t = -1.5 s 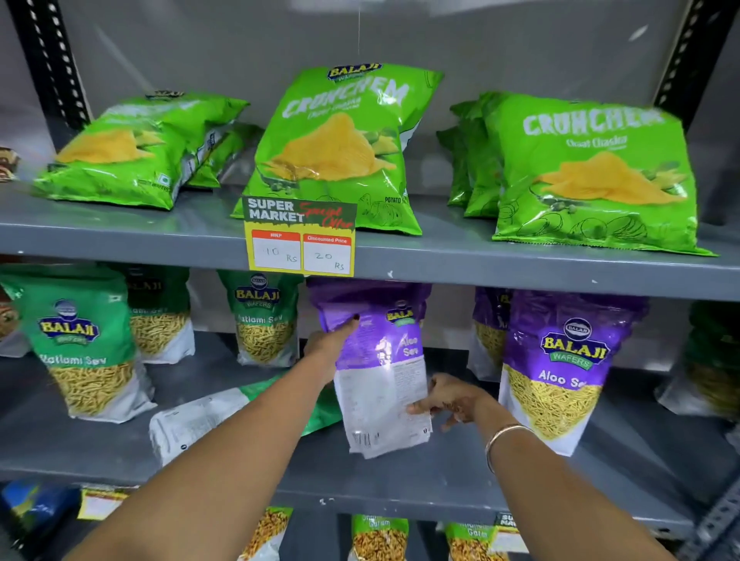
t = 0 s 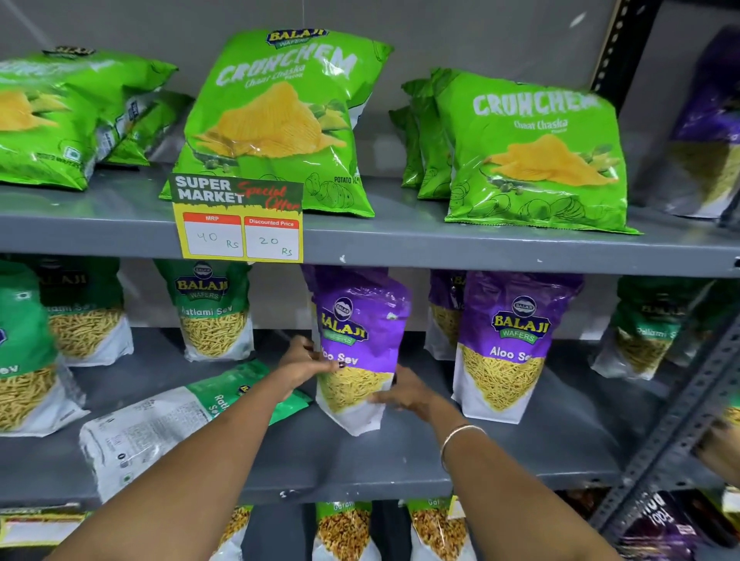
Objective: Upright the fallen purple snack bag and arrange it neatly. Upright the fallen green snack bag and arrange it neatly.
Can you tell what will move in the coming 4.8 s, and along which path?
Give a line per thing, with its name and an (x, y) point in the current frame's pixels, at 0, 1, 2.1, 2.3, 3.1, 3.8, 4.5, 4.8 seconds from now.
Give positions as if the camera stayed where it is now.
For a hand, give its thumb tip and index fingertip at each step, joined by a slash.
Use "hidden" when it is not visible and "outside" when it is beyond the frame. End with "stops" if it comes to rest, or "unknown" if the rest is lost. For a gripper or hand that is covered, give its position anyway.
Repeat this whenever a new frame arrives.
green Ratlami Sev snack bag: (185, 423) (203, 429) (179, 340) (185, 338) (189, 350) (199, 352) (195, 344) (195, 341)
left hand: (340, 374)/(314, 350) (187, 384)/(176, 379) (155, 397)/(146, 372) (147, 408)/(144, 378) (151, 391)/(157, 360) (173, 394)/(171, 370) (160, 394)/(152, 378) (33, 435)/(10, 463)
right hand: (366, 404)/(372, 373) (338, 419)/(335, 430) (216, 311)/(214, 305) (228, 316)/(227, 330) (171, 400)/(208, 374) (194, 396)/(215, 365) (184, 392)/(224, 360) (173, 442)/(167, 455)

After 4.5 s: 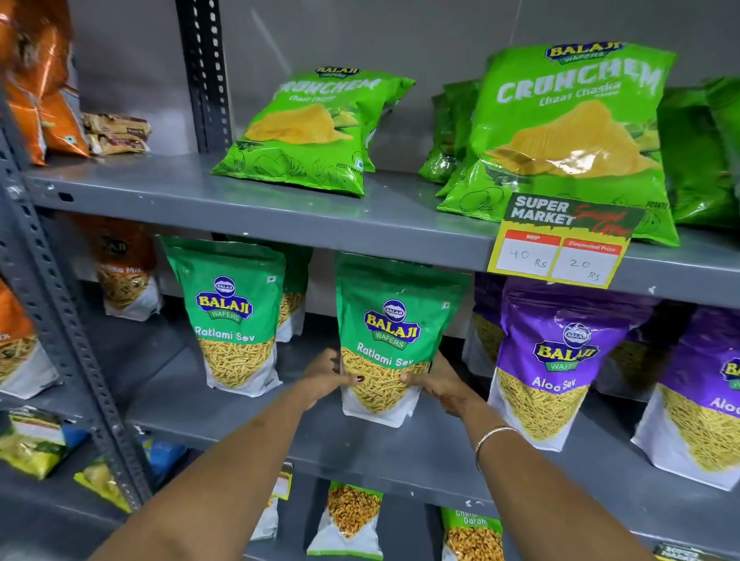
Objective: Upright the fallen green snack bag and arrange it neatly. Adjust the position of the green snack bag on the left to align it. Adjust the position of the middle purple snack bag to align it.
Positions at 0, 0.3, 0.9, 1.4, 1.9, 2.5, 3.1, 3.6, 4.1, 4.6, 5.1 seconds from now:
purple Aloo Sev snack bag: (556, 363) (556, 363) (556, 363) (556, 363) (556, 363) (556, 363) (556, 363) (556, 363) (556, 363) (541, 363) (568, 397)
green Ratlami Sev snack bag: (391, 340) (392, 338) (392, 338) (392, 338) (392, 338) (391, 337) (382, 365) (381, 372) (370, 375) stops
green Ratlami Sev snack bag: (230, 316) (230, 316) (215, 320) (189, 345) stops
left hand: (355, 380)/(342, 364) (261, 397)/(246, 417) (201, 380)/(202, 369) (179, 406)/(177, 395) (156, 437)/(144, 439) (364, 397)/(346, 369) (358, 428)/(341, 413) (355, 436)/(340, 418) (388, 463)/(362, 474) (544, 413)/(518, 382) (568, 462)/(523, 418)
right hand: (388, 385)/(402, 357) (370, 429)/(370, 440) (222, 381)/(261, 360) (197, 409)/(247, 375) (227, 414)/(293, 386) (397, 394)/(440, 365) (378, 435)/(402, 393) (377, 442)/(405, 398) (476, 430)/(500, 426) (547, 424)/(547, 395) (587, 481)/(584, 425)

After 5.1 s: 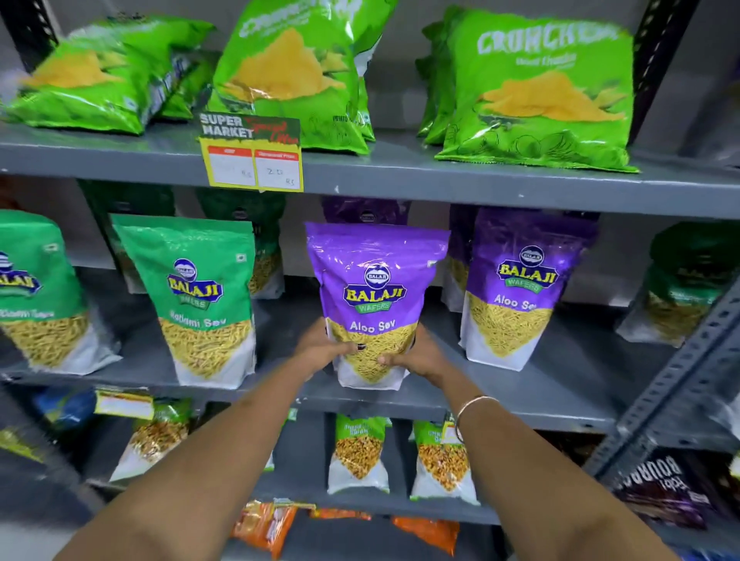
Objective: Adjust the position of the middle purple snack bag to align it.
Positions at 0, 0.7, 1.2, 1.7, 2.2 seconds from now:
purple Aloo Sev snack bag: (373, 305) (370, 313) (359, 314) stops
purple Aloo Sev snack bag: (517, 289) (517, 289) (503, 295) (494, 306) (513, 324)
left hand: (362, 354)/(345, 329) (361, 340)/(313, 305) (498, 328)/(464, 282) (492, 359)/(490, 337) (533, 380)/(503, 366)
right hand: (378, 367)/(395, 329) (385, 373)/(417, 334) (532, 339)/(553, 326) (539, 360)/(530, 336) (566, 380)/(555, 352)

